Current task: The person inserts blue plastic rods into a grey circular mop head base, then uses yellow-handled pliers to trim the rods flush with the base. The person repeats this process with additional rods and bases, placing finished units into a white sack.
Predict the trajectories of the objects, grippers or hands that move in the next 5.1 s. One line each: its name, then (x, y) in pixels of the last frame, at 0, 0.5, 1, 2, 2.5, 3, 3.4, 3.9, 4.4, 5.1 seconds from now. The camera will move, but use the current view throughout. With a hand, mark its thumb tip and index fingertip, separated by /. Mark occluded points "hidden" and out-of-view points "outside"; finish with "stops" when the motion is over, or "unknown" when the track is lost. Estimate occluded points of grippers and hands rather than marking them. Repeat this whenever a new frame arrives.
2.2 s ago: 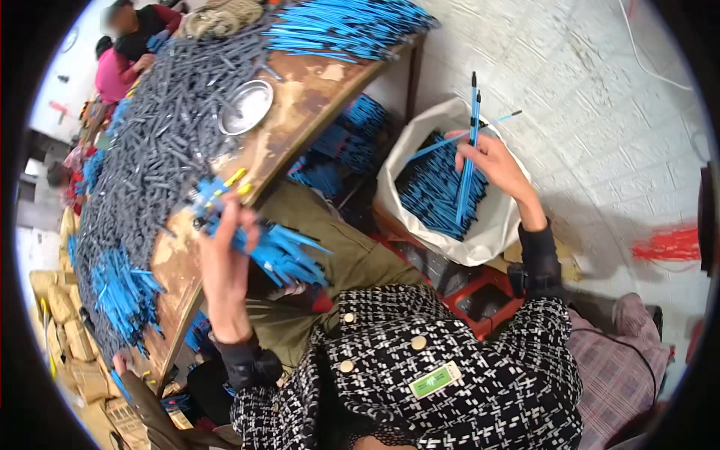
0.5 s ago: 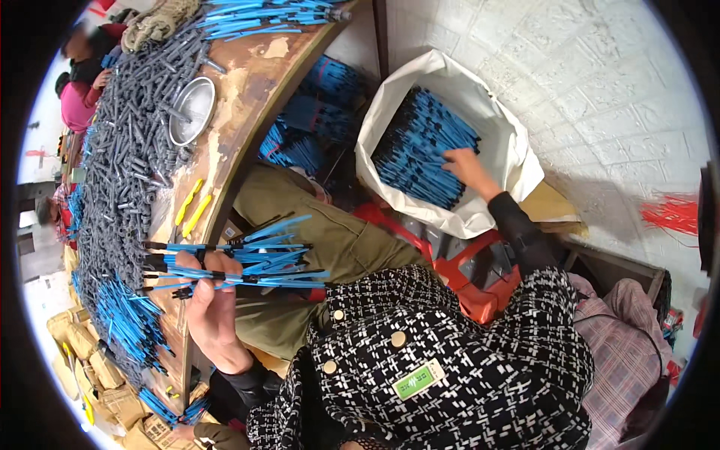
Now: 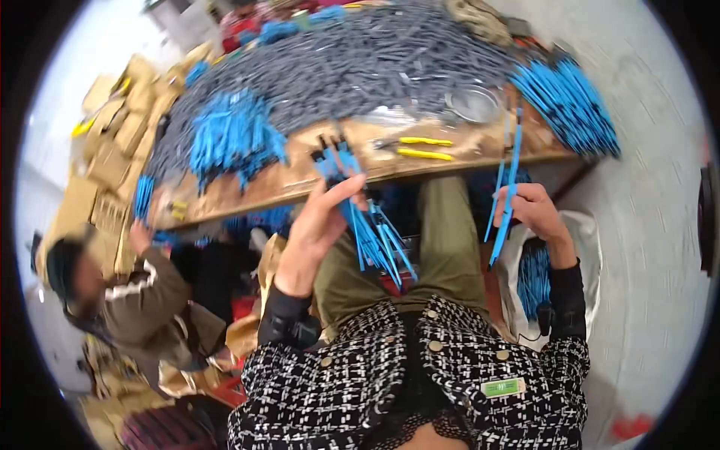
large bundle of blue rods with black tips: (360, 211) (328, 185) (321, 231) (351, 201) (349, 199) (355, 204) (350, 208) (349, 221) (353, 230) (359, 219)
small bunch of blue rods: (507, 189) (370, 183) hidden hidden hidden hidden hidden hidden hidden hidden
yellow-handled pliers: (412, 146) (412, 146) (410, 160) (457, 141) stops
thin metal pin: hidden hidden hidden hidden (413, 96) (364, 118) (370, 129) (335, 164) (346, 164) (364, 162)
left hand: (356, 180)/(353, 174) (334, 149)/(338, 145) (318, 218)/(325, 209) (359, 189)/(368, 172) (354, 185)/(360, 173) (364, 186)/(366, 173) (362, 194)/(371, 183) (362, 202)/(373, 189) (371, 213)/(383, 201) (367, 198)/(377, 179)
right hand: (507, 199)/(494, 198) (369, 185)/(368, 195) (424, 176)/(419, 147) (392, 117)/(394, 116) (408, 65)/(405, 70) (357, 106)/(355, 104) (378, 133)/(372, 128) (353, 171)/(335, 155) (364, 198)/(329, 173) (384, 164)/(371, 153)

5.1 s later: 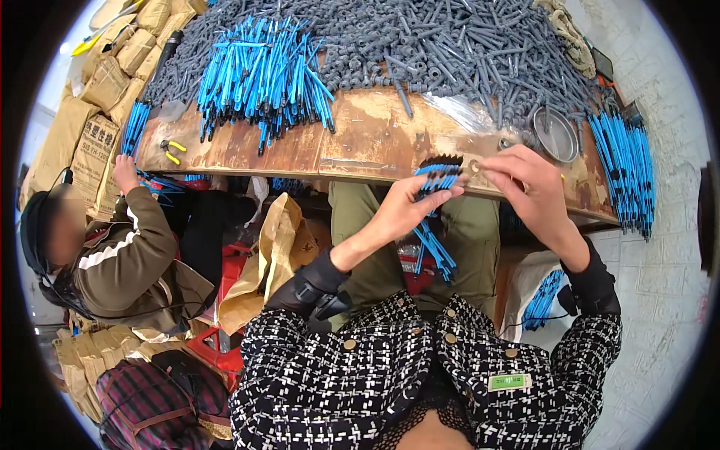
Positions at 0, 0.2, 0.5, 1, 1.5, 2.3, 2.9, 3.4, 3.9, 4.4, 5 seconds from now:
large bundle of blue rods with black tips: (433, 211) (426, 237) (419, 261) (420, 257) (417, 260) (424, 259) (420, 258) (417, 257) (416, 254) (415, 256) (425, 212)
thin metal pin: (472, 166) (459, 193) (436, 220) (439, 216) (438, 219) (437, 218) (430, 213) (427, 214) (428, 212) (424, 211) hidden
left hand: (449, 193)/(459, 175) (444, 222)/(455, 208) (432, 246)/(442, 234) (434, 243)/(445, 232) (433, 242)/(445, 233) (437, 243)/(450, 234) (432, 233)/(450, 231) (429, 229)/(448, 234) (423, 223)/(447, 233) (428, 228)/(447, 236) (442, 195)/(451, 183)
right hand: (493, 176)/(485, 161) (485, 208)/(473, 191) (464, 241)/(443, 215) (470, 242)/(447, 213) (473, 239)/(452, 213) (460, 239)/(449, 214) (458, 234)/(442, 208) (458, 228)/(439, 208) (458, 225)/(439, 206) (451, 220)/(437, 208) (458, 115)/(458, 106)

